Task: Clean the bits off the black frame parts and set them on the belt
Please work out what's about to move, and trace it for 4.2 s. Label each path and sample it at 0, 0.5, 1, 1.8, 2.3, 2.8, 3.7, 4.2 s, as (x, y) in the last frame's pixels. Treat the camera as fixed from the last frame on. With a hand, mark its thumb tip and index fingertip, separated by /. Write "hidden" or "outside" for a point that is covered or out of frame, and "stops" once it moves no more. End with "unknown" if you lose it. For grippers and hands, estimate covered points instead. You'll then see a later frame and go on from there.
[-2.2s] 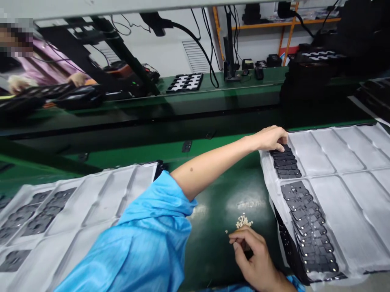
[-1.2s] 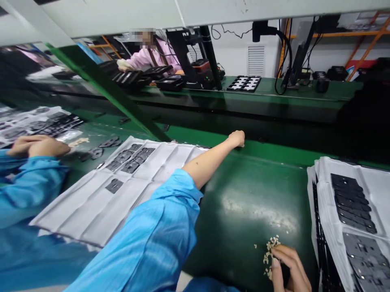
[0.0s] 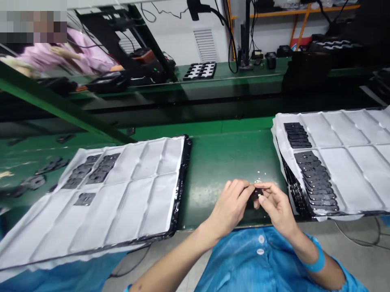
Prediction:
black plastic frame part: (257, 193) (234, 223) (246, 209) (241, 171) (236, 176) (248, 174) (259, 180) (258, 179)
left hand: (249, 196)/(255, 188) (247, 214)/(246, 199) (252, 204)/(251, 188) (245, 190)/(243, 199) (246, 195)/(246, 202) (252, 193)/(249, 201) (253, 188)/(248, 199) (249, 184)/(246, 194)
right hand: (259, 196)/(254, 189) (258, 213)/(258, 200) (256, 208)/(256, 211) (253, 184)/(249, 192) (255, 188)/(251, 191) (262, 191)/(256, 192) (256, 188)/(254, 191) (258, 180)/(256, 190)

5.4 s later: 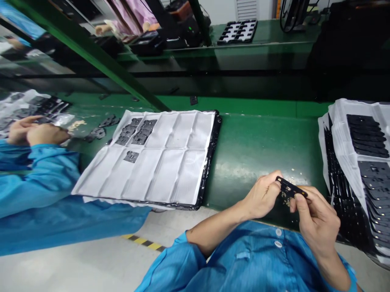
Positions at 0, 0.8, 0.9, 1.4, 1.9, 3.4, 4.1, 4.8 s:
left hand: (280, 182)/(277, 191) (278, 181)/(274, 193) (278, 182)/(274, 194) (283, 190)/(289, 187) (288, 181)/(289, 188) (284, 182)/(284, 193) (284, 184)/(285, 194) (285, 189)/(286, 197)
right hand: (296, 197)/(290, 200) (294, 199)/(290, 207) (294, 199)/(290, 206) (300, 195)/(295, 198) (299, 194)/(293, 198) (298, 195)/(288, 192) (300, 192)/(288, 191) unknown

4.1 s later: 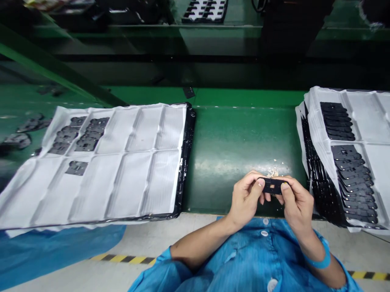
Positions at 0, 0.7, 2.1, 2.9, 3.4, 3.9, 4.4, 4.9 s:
black plastic frame part: (272, 186) (272, 188) (270, 177) (328, 98) (325, 103) (326, 103) (332, 102) (332, 102)
black plastic frame part: (189, 92) (189, 92) (189, 92) (189, 92) (189, 92) (189, 92) (207, 89) (223, 87)
left hand: (266, 177)/(268, 187) (268, 183)/(269, 189) (268, 170)/(263, 176) (337, 99)/(342, 103) (322, 108)/(326, 101) (326, 105)/(328, 100) (318, 48)/(320, 63) (235, 90)/(224, 85)

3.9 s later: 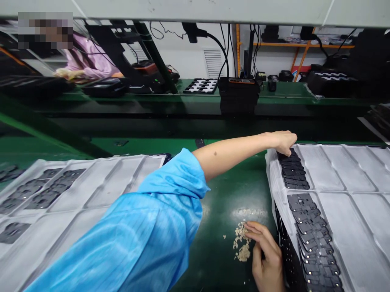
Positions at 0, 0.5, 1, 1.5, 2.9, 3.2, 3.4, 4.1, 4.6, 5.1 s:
black plastic frame part: (200, 143) (205, 143) (210, 143) (216, 143) (190, 235) (194, 232) (191, 235) (209, 240) (216, 251) (212, 234)
left hand: (287, 155)/(289, 150) (268, 118)/(272, 126) (215, 141)/(207, 137) (218, 147)/(219, 146) (207, 227)/(206, 229) (208, 226)/(208, 225) (207, 226)/(208, 226) (220, 245)/(222, 216) (217, 267)/(225, 227) (203, 233)/(206, 248)
right hand: (260, 242)/(244, 237) (259, 241)/(250, 239) (267, 240)/(264, 226) (237, 230)/(244, 204) unknown

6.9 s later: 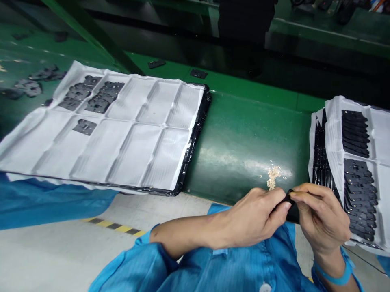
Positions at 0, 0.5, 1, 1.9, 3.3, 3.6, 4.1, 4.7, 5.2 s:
black plastic frame part: (288, 197) (286, 196) (283, 194) (267, 170) (281, 176) (284, 177) (283, 179) stops
left hand: (288, 206)/(276, 217) (287, 204)/(273, 215) (284, 202)/(273, 211) (272, 169)/(278, 158) (280, 182)/(290, 185) (283, 183)/(293, 187) (282, 185)/(291, 188) (288, 184)/(296, 190) (287, 186)/(296, 192)
right hand: (296, 196)/(289, 196) (295, 194)/(287, 198) (291, 192)/(285, 194) (276, 184)/(276, 181) (276, 198)/(266, 200) (278, 201)/(267, 203) (281, 201)/(269, 202) (282, 211)/(271, 206) (283, 209)/(272, 205)

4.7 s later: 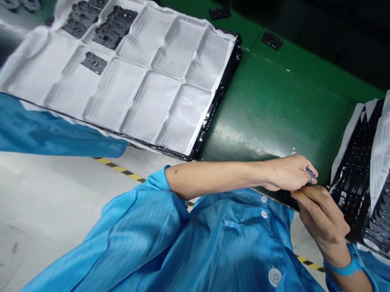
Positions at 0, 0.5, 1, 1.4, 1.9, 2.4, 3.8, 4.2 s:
black plastic frame part: (310, 173) (310, 174) (308, 175) (310, 174) (307, 173) (303, 168) (300, 162) (296, 164)
left hand: (312, 179)/(320, 187) (309, 180)/(319, 188) (310, 180)/(318, 188) (309, 178)/(314, 189) (302, 177)/(314, 183) (302, 167)/(313, 167) (303, 154)/(304, 157) (298, 152)/(299, 159)
right hand: (297, 202)/(289, 196) (298, 200)/(290, 194) (296, 196)/(288, 196) (296, 192)/(294, 196) (294, 190)/(288, 192) (303, 182)/(309, 188) (308, 168)/(308, 164) (302, 171)/(303, 165)

